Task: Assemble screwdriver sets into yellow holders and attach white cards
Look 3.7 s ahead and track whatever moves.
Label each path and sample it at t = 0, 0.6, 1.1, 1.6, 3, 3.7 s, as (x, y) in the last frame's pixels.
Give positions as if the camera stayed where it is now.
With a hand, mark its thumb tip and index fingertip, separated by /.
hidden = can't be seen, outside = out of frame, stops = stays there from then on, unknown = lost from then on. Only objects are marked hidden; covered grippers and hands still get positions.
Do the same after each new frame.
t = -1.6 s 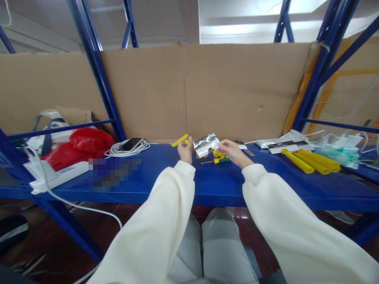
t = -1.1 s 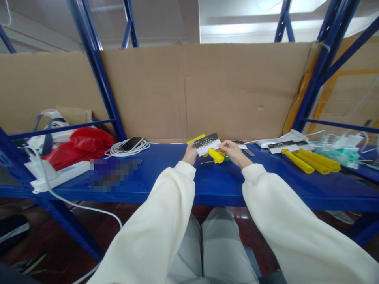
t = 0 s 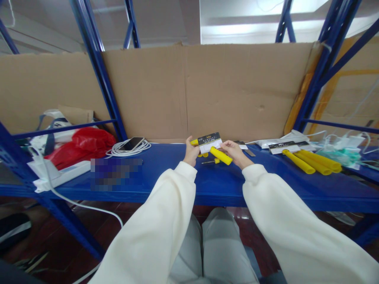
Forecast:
yellow scraper: (218, 154) (220, 161) (226, 162) (226, 161) (236, 159) (301, 157)
black and white card sleeve: (210, 143) (211, 142) (212, 143) (215, 141) (222, 133) (293, 144)
left hand: (205, 145)/(191, 135) (198, 132)/(203, 134) (202, 133)/(209, 141) (210, 146)/(202, 137) (205, 142)/(200, 135) (204, 146)/(202, 140)
right hand: (216, 142)/(222, 146) (217, 142)/(225, 146) (219, 141)/(226, 145) (223, 140)/(229, 144) (223, 147)/(217, 142) (294, 151)/(290, 149)

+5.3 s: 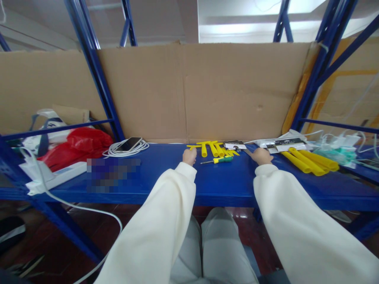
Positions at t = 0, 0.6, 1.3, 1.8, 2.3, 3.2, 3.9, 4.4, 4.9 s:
yellow scraper handle: hidden (188, 132) (217, 151) (236, 173) (217, 151) (207, 152) stops
metal scraper blade: (248, 152) (248, 152) (248, 151) (249, 150) (239, 148) (219, 144) (221, 142) stops
right hand: (245, 149)/(253, 152) (245, 151)/(253, 152) (247, 152)/(247, 151) (252, 147)/(251, 145) unknown

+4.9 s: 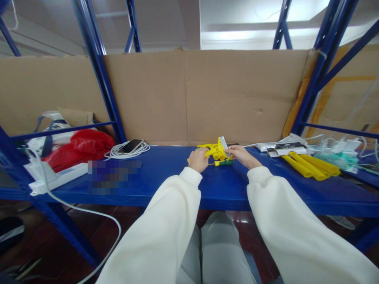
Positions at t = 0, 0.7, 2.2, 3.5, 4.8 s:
yellow scraper handle: (208, 154) (200, 159) (201, 162) stops
metal scraper blade: (224, 144) (215, 150) (218, 156) stops
yellow clamp plate: hidden (235, 156) (235, 156) (232, 149) (222, 150)
right hand: (222, 150)/(226, 153) (232, 148)/(230, 149) (239, 157)/(237, 156) (228, 149)/(228, 148) (217, 147)/(226, 152)

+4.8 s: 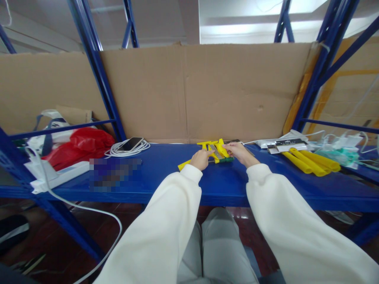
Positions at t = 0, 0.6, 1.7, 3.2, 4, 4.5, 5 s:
yellow clamp plate: (222, 148) (218, 151) (219, 153) (220, 155) (220, 157) stops
left hand: (207, 157)/(214, 151) (209, 159)/(212, 143) (210, 158)/(217, 150) (211, 159)/(218, 153) (211, 160)/(218, 154) stops
right hand: (218, 144)/(226, 149) (212, 147)/(221, 152) (233, 144)/(233, 145) (243, 153)/(239, 151) (237, 153)/(236, 154) (235, 155)/(236, 155) (235, 150)/(234, 151)

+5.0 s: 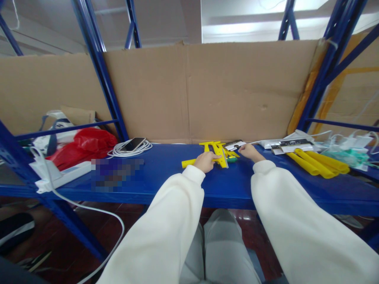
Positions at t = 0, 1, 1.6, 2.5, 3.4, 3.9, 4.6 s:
metal scraper blade: (226, 159) (227, 161) (222, 152) hidden hidden hidden hidden
yellow clamp plate: (223, 160) (223, 161) (219, 152) stops
left hand: (213, 161)/(221, 156) (213, 161)/(221, 158) (210, 156)/(217, 151) (210, 156)/(212, 147) (213, 159)/(217, 152) stops
right hand: (237, 150)/(237, 151) (221, 151)/(218, 153) (221, 145)/(222, 143) (213, 147)/(217, 153) (248, 154)/(243, 151) (247, 154)/(243, 153) (246, 153)/(245, 154)

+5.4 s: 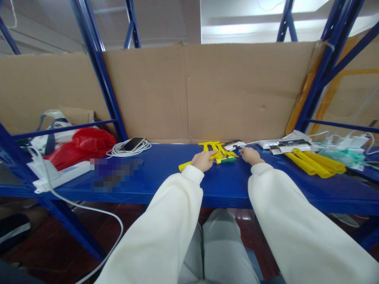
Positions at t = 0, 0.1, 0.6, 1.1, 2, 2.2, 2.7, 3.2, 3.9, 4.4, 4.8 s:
yellow scraper handle: (202, 161) (202, 161) (202, 161) (202, 161) (207, 154) (207, 155) (206, 154) (206, 154) (203, 155) (199, 155) (196, 155)
metal scraper blade: hidden hidden hidden hidden (214, 138) (213, 138) (213, 139) (214, 139) (212, 138) (206, 140) (201, 141)
yellow clamp plate: (217, 155) (217, 155) (217, 155) (217, 155) (213, 142) (213, 142) (212, 142) (212, 142) (211, 142) (204, 143) (199, 144)
green and yellow screwdriver: (223, 161) (223, 161) (223, 161) (223, 161) (223, 161) (223, 161) (223, 161) (223, 161) (223, 161) (222, 161) (227, 143)
left hand: (212, 159)/(216, 151) (213, 159)/(217, 152) (212, 159)/(217, 151) (212, 159)/(216, 151) (215, 151)/(215, 150) (215, 152)/(215, 150) (215, 151)/(214, 150) stops
right hand: (243, 154)/(241, 154) (244, 154)/(240, 154) (241, 154)/(238, 154) (242, 154)/(239, 156) (218, 147)/(221, 145) (216, 148)/(220, 145) (216, 147)/(220, 145) (216, 146)/(221, 142) (216, 143)/(219, 146) (228, 163)/(228, 157) (226, 141)/(230, 140)

